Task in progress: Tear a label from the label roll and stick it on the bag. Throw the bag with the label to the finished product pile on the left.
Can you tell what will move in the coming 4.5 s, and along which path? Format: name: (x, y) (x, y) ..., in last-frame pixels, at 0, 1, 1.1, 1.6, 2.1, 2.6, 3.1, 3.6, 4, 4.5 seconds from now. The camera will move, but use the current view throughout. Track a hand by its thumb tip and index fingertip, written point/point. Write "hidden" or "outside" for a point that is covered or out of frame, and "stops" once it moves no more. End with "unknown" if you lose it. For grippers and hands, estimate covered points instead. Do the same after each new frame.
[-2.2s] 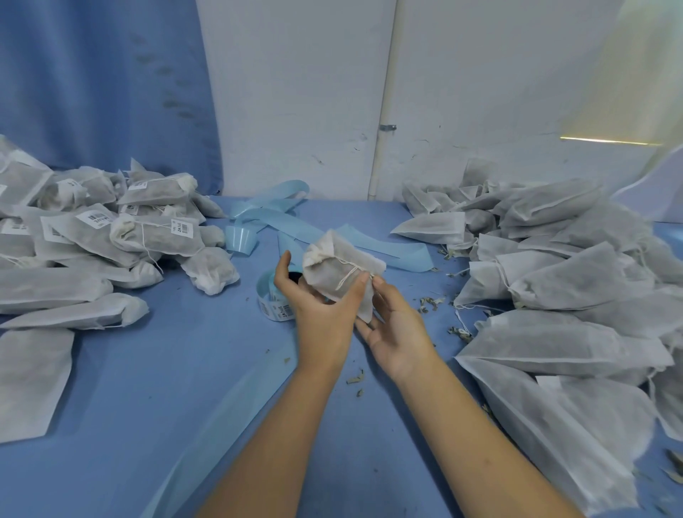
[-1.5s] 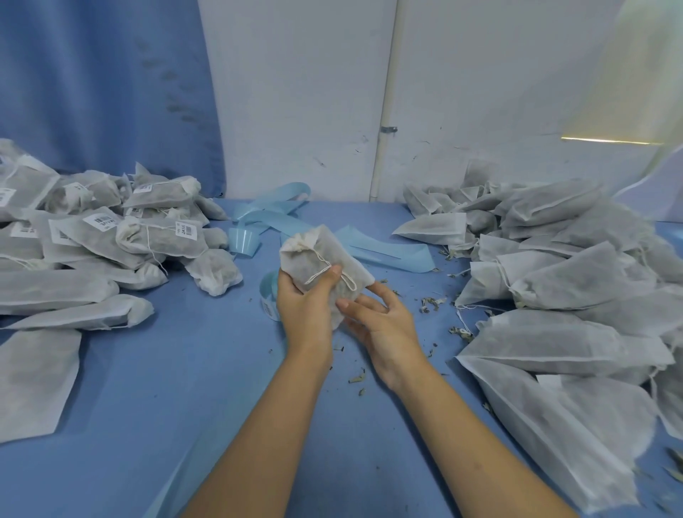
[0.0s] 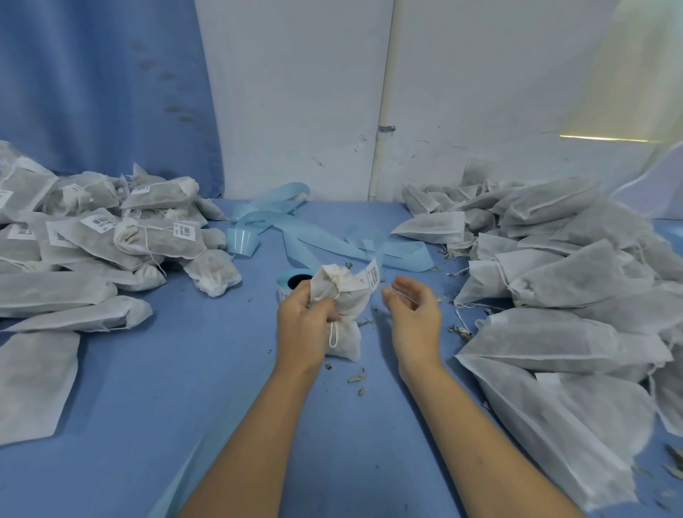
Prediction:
white non-woven drawstring bag: (338, 308) (335, 304) (335, 299) (335, 291) (333, 291) (328, 286) (335, 287) (361, 266) (357, 265) (332, 257)
white barcode label: (370, 276) (395, 282) (389, 284) (369, 314) (347, 325) (350, 313) (352, 312) (375, 289) (364, 288) (337, 270)
left hand: (335, 310)/(328, 312) (326, 305)/(324, 306) (327, 303)/(330, 290) (339, 302)/(338, 281) (336, 303)/(333, 289) (336, 286)/(335, 275) (334, 285)/(337, 272) (368, 275)/(361, 287) (351, 278)/(364, 283) (313, 258)/(325, 272)
right hand: (386, 288)/(397, 276) (415, 281)/(408, 280) (408, 284)/(401, 280) (388, 303)/(386, 259) (366, 312)/(356, 265) (328, 308)/(360, 259) (330, 309)/(341, 288) (357, 279)/(357, 285) (368, 276)/(352, 280) (380, 276)/(358, 282)

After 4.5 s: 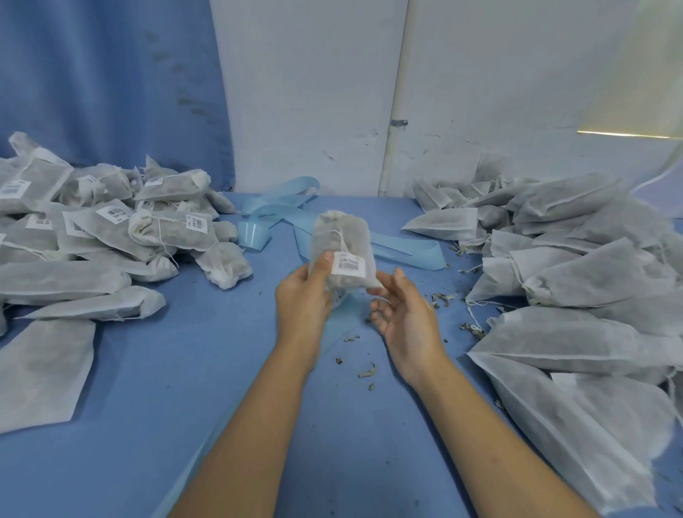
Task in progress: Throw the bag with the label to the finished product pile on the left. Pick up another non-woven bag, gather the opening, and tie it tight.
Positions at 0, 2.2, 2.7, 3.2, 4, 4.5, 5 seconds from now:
white non-woven drawstring bag: (498, 279) (419, 258) (394, 251) (401, 275) (402, 275) (395, 278) (394, 275)
left hand: (325, 252)/(336, 266) (363, 278)/(376, 255) (379, 257)/(379, 246) (392, 273)/(388, 262) (366, 252)/(365, 236) (369, 277)/(376, 266) (368, 276)/(372, 262)

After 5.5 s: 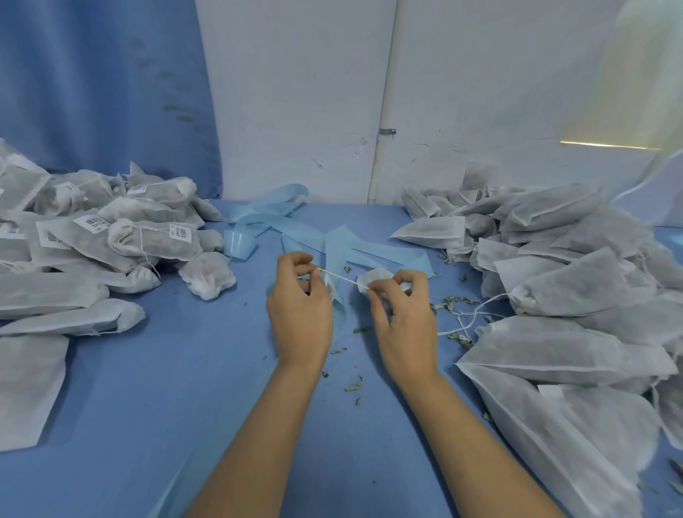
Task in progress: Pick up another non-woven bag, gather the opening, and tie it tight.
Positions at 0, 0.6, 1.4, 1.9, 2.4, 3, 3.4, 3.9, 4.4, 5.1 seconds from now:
white non-woven drawstring bag: (377, 284) (372, 268) (375, 257) (371, 267) (377, 279) (363, 275) (364, 286) (365, 287) (364, 282) (361, 284)
left hand: (309, 271)/(309, 257) (370, 291)/(370, 304) (372, 310)/(384, 280) (368, 304)/(370, 290) (366, 293)/(370, 284) (369, 290)/(382, 289) (343, 275)/(354, 283) (341, 278)/(350, 286) (342, 279)/(357, 283) (350, 285)/(362, 290)
right hand: (372, 291)/(370, 292) (384, 291)/(378, 267) (371, 301)/(365, 303) (390, 286)/(381, 283) (390, 289)/(389, 303) (389, 299)/(376, 271) (384, 299)/(368, 283) (366, 311)/(345, 295) (374, 310)/(349, 287) (384, 285)/(375, 270)

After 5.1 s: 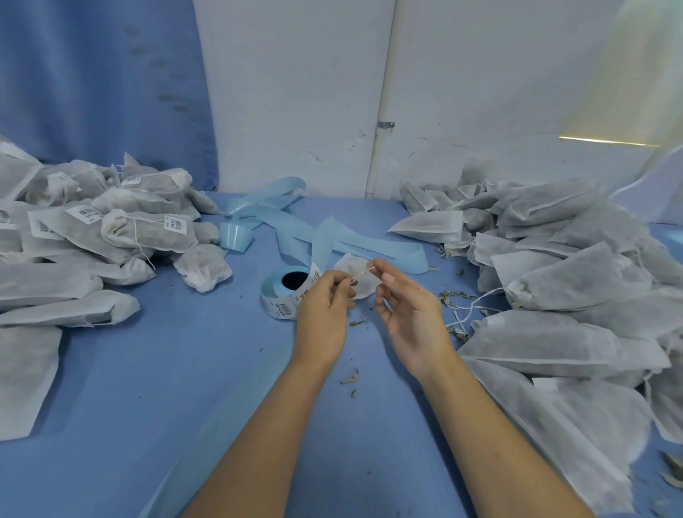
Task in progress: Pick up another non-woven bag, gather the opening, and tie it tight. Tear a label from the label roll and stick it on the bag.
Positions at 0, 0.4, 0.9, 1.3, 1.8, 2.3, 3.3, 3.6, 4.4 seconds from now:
white non-woven drawstring bag: (357, 277) (362, 282) (364, 288) (364, 291) (339, 269) (331, 267) (332, 255) (318, 262) (335, 314)
left hand: (347, 278)/(359, 283) (353, 279)/(366, 282) (366, 280)/(369, 273) (335, 292)/(355, 262) (316, 252)/(321, 219) (297, 236)/(318, 230) (359, 256)/(323, 233) (322, 255)/(310, 244) (314, 302)/(318, 318)
right hand: (381, 278)/(372, 263) (388, 273)/(379, 254) (380, 274)/(387, 249) (391, 274)/(390, 249) (355, 293)/(349, 281) (353, 275)/(351, 278) (355, 275)/(353, 275) (361, 283)/(355, 284) (354, 306)/(365, 267)

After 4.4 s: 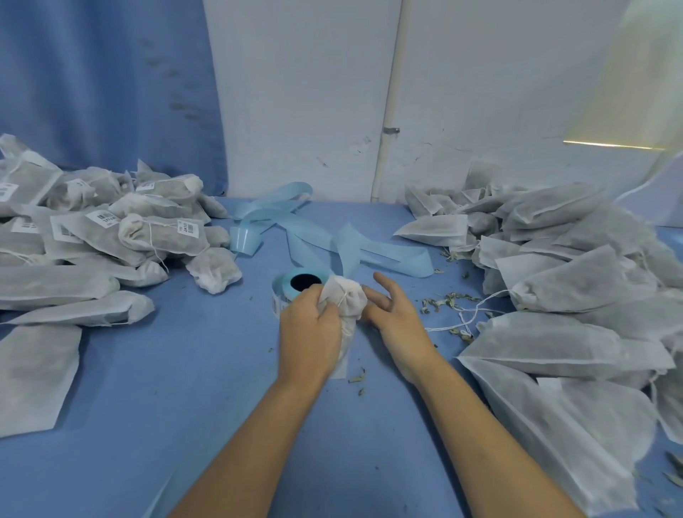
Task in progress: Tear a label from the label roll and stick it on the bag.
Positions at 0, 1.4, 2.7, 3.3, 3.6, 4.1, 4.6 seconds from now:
white non-woven drawstring bag: (343, 315) (340, 331) (335, 287) (334, 287) (334, 282) (334, 284) (351, 265)
white barcode label: hidden hidden (378, 287) (340, 315) (346, 308) (347, 307) (353, 285)
left hand: (322, 303)/(326, 319) (332, 326)/(342, 312) (334, 285)/(331, 257) (340, 287)/(331, 249) (342, 276)/(343, 259) (336, 275)/(336, 264) (351, 278)/(357, 278)
right hand: (361, 307)/(372, 270) (383, 298)/(380, 280) (392, 288)/(401, 260) (352, 298)/(356, 251) (325, 304)/(357, 245) (327, 301)/(340, 289) (362, 274)/(350, 274)

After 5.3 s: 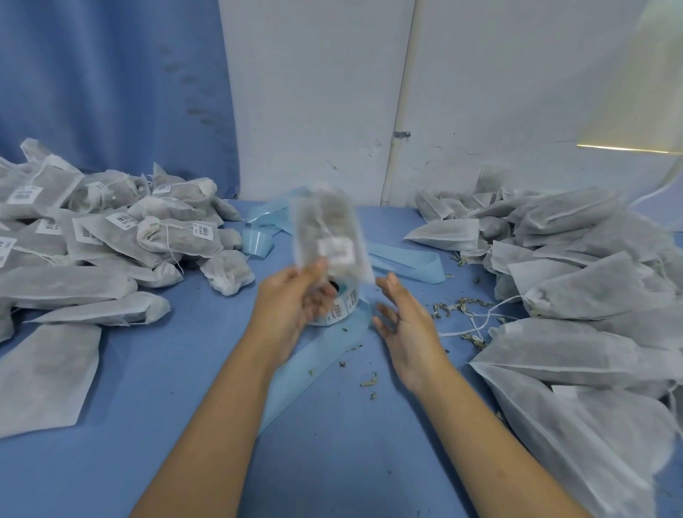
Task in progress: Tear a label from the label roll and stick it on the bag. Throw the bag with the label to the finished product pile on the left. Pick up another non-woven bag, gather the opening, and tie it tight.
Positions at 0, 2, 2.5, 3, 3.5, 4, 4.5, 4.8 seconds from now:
white non-woven drawstring bag: (579, 354) (426, 243) (407, 279) (410, 287) (416, 287) (409, 284) (402, 287) (400, 297)
left hand: (324, 259)/(329, 264) (401, 247)/(407, 242) (381, 282)/(397, 272) (397, 276)/(390, 273) (336, 270)/(315, 248) (385, 287)/(390, 289) (373, 284)/(382, 290) (371, 292)/(378, 294)

